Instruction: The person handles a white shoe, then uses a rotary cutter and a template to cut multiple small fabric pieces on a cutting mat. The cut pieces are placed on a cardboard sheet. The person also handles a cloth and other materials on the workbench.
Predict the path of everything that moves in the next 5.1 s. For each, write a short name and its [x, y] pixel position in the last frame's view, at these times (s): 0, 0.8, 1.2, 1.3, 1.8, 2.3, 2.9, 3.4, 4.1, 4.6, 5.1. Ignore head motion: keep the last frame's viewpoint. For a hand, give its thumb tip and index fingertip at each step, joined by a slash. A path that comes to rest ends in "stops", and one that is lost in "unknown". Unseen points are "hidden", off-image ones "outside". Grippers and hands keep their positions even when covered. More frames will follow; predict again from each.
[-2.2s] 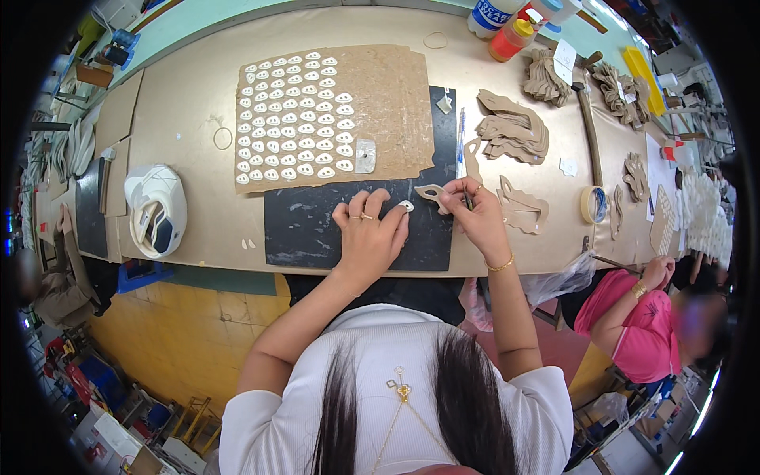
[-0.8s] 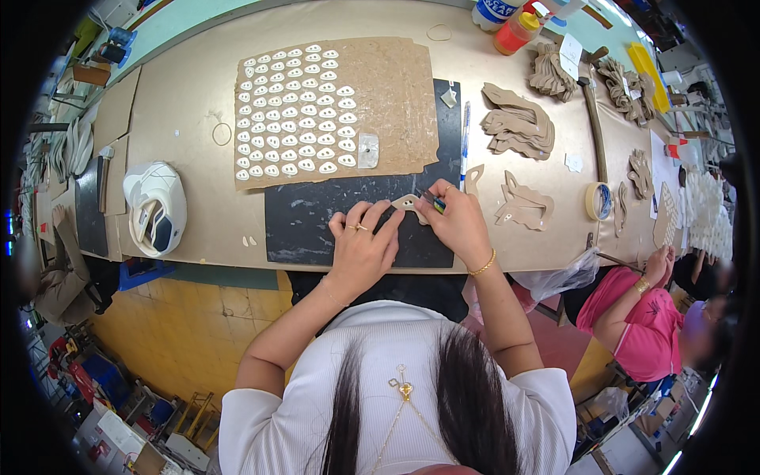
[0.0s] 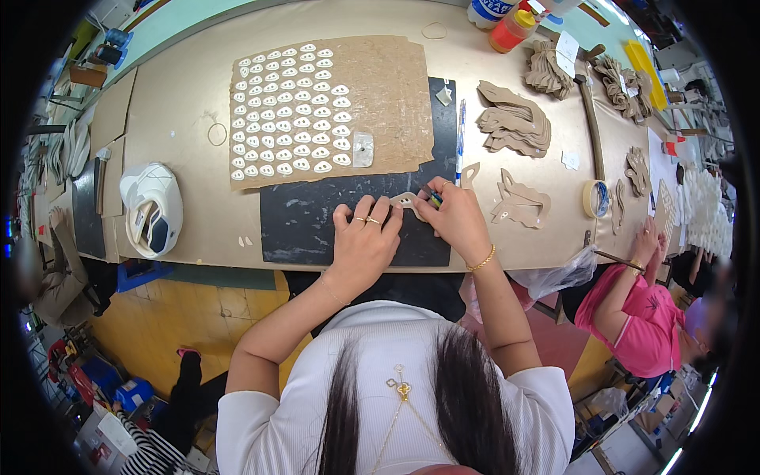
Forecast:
small thread snips: [432, 201] [422, 215] [419, 222] [415, 223] [419, 219] [494, 205] [482, 208] [481, 191] [540, 202] [560, 213] [531, 184]
curved tan fabric strip: [432, 209] [430, 198] [429, 199] [431, 201] [434, 201] [446, 194] [469, 194] [475, 202] [553, 207] [548, 209] [532, 197]
small white eyelet piece: [405, 202] [407, 199] [402, 198] [402, 199] [401, 200] [400, 202] [426, 209] [449, 214] [484, 210] [493, 213] hidden
cardboard sheet with white pieces: [330, 110] [330, 110] [330, 110] [330, 110] [330, 110] [330, 110] [330, 110] [330, 110] [330, 110] [331, 106] [349, 104]
small white eyelet piece: [342, 159] [342, 159] [342, 159] [342, 159] [342, 159] [342, 159] [342, 159] [342, 159] [342, 159] [342, 159] [366, 149]
small white eyelet piece: [342, 144] [342, 144] [342, 144] [342, 144] [342, 144] [342, 144] [342, 144] [342, 144] [342, 144] [342, 144] [365, 134]
left hand: [389, 233]/[399, 209] [397, 235]/[400, 216] [385, 230]/[390, 219] [385, 229]/[391, 220] [383, 232]/[394, 219] [375, 229]/[388, 212] [436, 221]/[435, 201] [440, 225]/[436, 218] [366, 216]/[369, 192] [250, 156]/[224, 141] [236, 134]/[221, 127]
right hand: [415, 201]/[424, 197] [425, 214]/[415, 193] [427, 216]/[410, 198] [426, 215]/[408, 197] [431, 211]/[408, 197] [476, 198]/[477, 188] [466, 204]/[479, 194] [466, 183]/[452, 197] [520, 193]/[517, 197] [545, 200]/[545, 204] [517, 177]/[530, 172]

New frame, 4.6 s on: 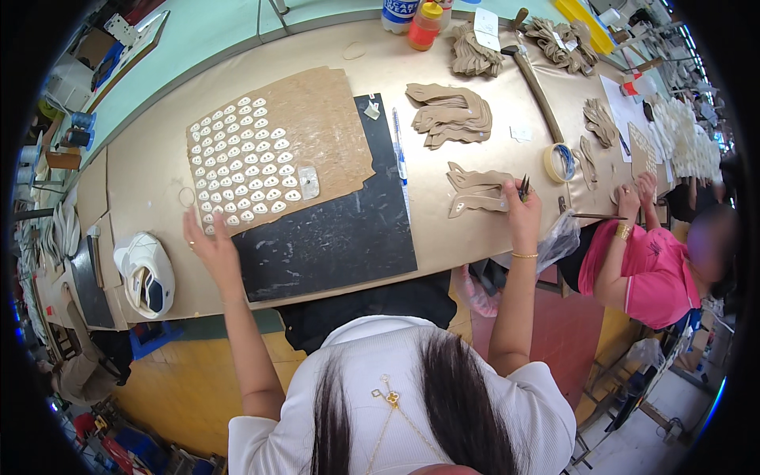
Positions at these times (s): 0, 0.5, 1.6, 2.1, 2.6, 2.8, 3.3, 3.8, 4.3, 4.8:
small thread snips: [524, 189] [482, 170] [347, 185] hidden hidden hidden hidden [450, 119] [434, 183] [432, 189]
curved tan fabric strip: [487, 194] [444, 194] stops
cardboard sheet with white pieces: [279, 150] [296, 142] [308, 147] stops
small white eyelet piece: [292, 195] [315, 184] [336, 191] [349, 202] [364, 214] [366, 225] [367, 224] [368, 222] [368, 218] [371, 217]
curved tan fabric strip: hidden hidden hidden hidden hidden hidden hidden [443, 117] [418, 177] [415, 187]
small white eyelet piece: [290, 182] [311, 170] [327, 177] stops
left hand: [217, 215]/[193, 206] [201, 198]/[188, 194] [347, 245]/[336, 218] [368, 238]/[359, 211] [354, 240]/[350, 213] [342, 241]/[333, 219] [371, 248]/[369, 227] [374, 251]/[370, 227] [350, 260]/[347, 236] [376, 240]/[370, 218]
right hand: [504, 180]/[508, 184] [465, 167]/[479, 158] [364, 186]/[356, 178] [337, 187]/[338, 185] [373, 201]/[374, 199] [371, 219]/[379, 219] [374, 218]/[370, 218] [443, 120]/[440, 109] [409, 191]/[416, 185] [404, 195]/[411, 194]

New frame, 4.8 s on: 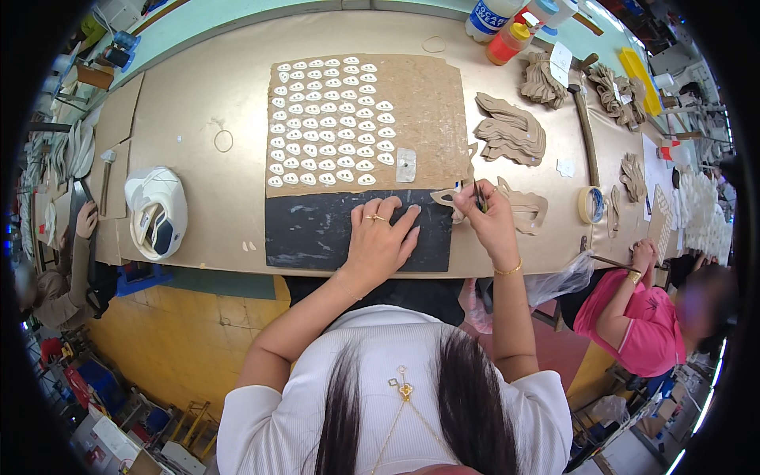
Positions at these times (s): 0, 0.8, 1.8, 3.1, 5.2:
small thread snips: [480, 198] [499, 203] [437, 196] [412, 220] [422, 220]
small white eyelet piece: [416, 209] [397, 234] [373, 239] [390, 237] [396, 228]
curved tan fabric strip: [464, 192] [471, 208] [434, 214] [421, 218] [425, 230]
left hand: [413, 232]/[415, 210] [392, 261]/[398, 235] [372, 261]/[374, 240] [386, 264]/[396, 243] [371, 256]/[380, 236]
right hand: [453, 197]/[458, 198] [480, 202]/[485, 203] [418, 196]/[425, 199] [395, 225]/[404, 215] [402, 222]/[412, 217]

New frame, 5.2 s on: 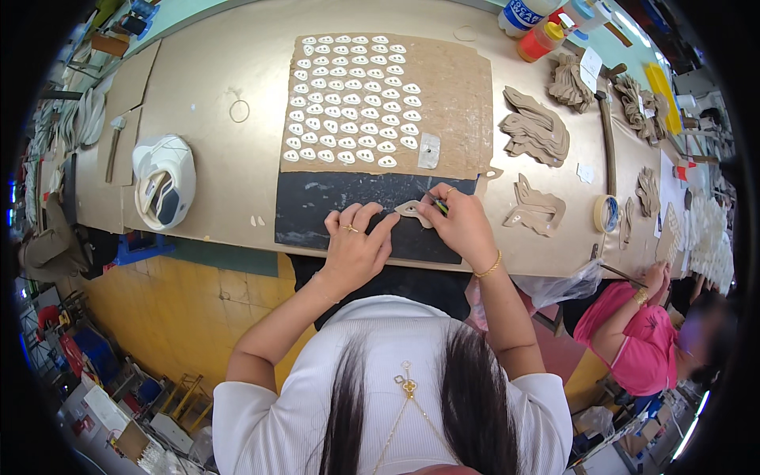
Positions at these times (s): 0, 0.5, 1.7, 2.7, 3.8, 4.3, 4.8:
small thread snips: [438, 204] [438, 199] [441, 198] [441, 198] [455, 183] stops
curved tan fabric strip: [441, 215] [442, 211] [446, 211] [445, 212] [451, 196] stops
left hand: [383, 236]/[394, 216] [391, 235]/[405, 213] [395, 234]/[411, 212] [395, 235]/[411, 212] [430, 232]/[430, 217] [427, 230]/[429, 217] [423, 235]/[433, 213]
right hand: [419, 204]/[428, 200] [421, 201]/[431, 196] [427, 204]/[437, 197] [426, 204]/[436, 199] [439, 193]/[458, 189] [438, 188]/[455, 180] [438, 187]/[452, 178]

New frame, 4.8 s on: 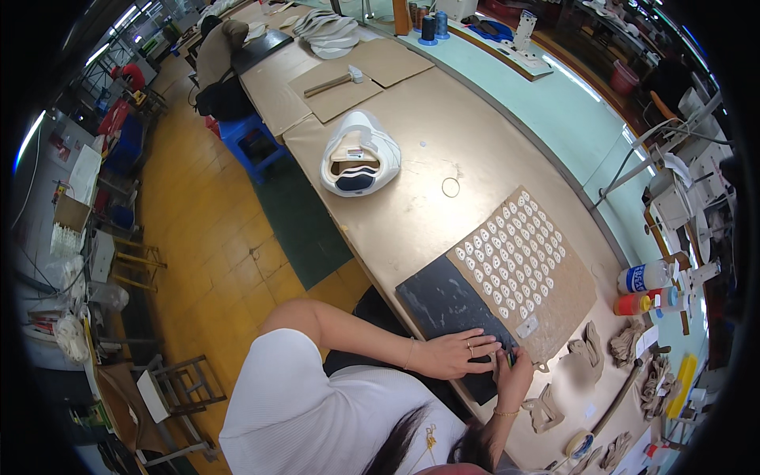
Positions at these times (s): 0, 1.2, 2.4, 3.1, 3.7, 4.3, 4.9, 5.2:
small thread snips: [511, 355] [509, 360] [511, 361] [526, 395] [531, 387] [523, 398] [510, 399] [516, 400]
curved tan fabric strip: [501, 365] [500, 366] [500, 367] [508, 385] stops
left hand: [465, 372]/[486, 365] [463, 374]/[486, 358] [465, 375]/[489, 356] [473, 375]/[491, 357] [476, 375]/[494, 356] [467, 353]/[489, 332] [465, 356]/[485, 348] [464, 364]/[483, 355]
right hand: [499, 352]/[511, 353] [494, 359]/[509, 355] [501, 355]/[512, 357] [525, 379]/[517, 395] [520, 376]/[520, 384] [513, 386]/[519, 384] [500, 383]/[501, 391] [506, 387]/[509, 389]

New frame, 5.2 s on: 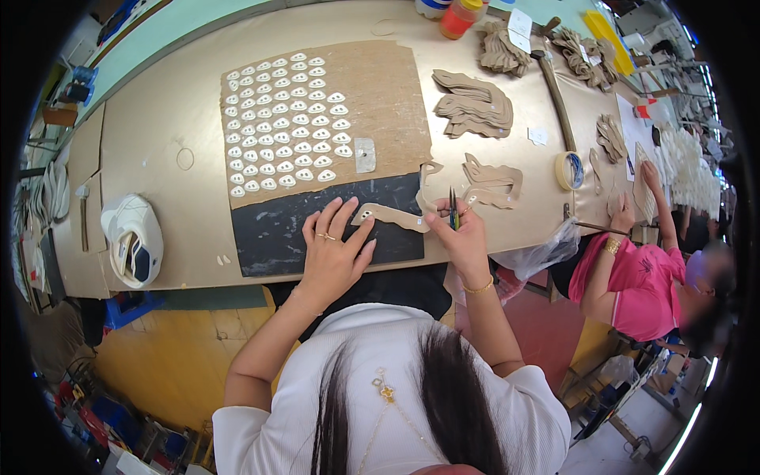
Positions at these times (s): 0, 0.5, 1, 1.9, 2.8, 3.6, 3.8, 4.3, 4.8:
small thread snips: [452, 211] [510, 206] [515, 191] [359, 148] [373, 139] [367, 166] [369, 168] [402, 140] [430, 117]
curved tan fabric strip: [422, 221] [485, 197] [489, 190] [477, 192] stops
small white eyelet piece: [343, 151] [343, 151] [343, 151] [343, 152] [351, 156] [346, 188] [350, 190] [362, 205] [372, 216]
left hand: [368, 244]/[370, 220] [377, 249]/[384, 222] [375, 247]/[384, 226] [359, 231]/[346, 196] [364, 221]/[342, 191] [361, 223]/[338, 192] [361, 222]/[339, 191] [361, 242]/[366, 222] [369, 241]/[373, 221]
right hand: [428, 214]/[435, 209] [495, 204]/[502, 191] [501, 187]/[505, 173] [376, 144]/[368, 141] [374, 152]/[370, 141] [369, 173]/[363, 161] [379, 182]/[373, 171] [376, 214]/[381, 213] [424, 128]/[431, 119]

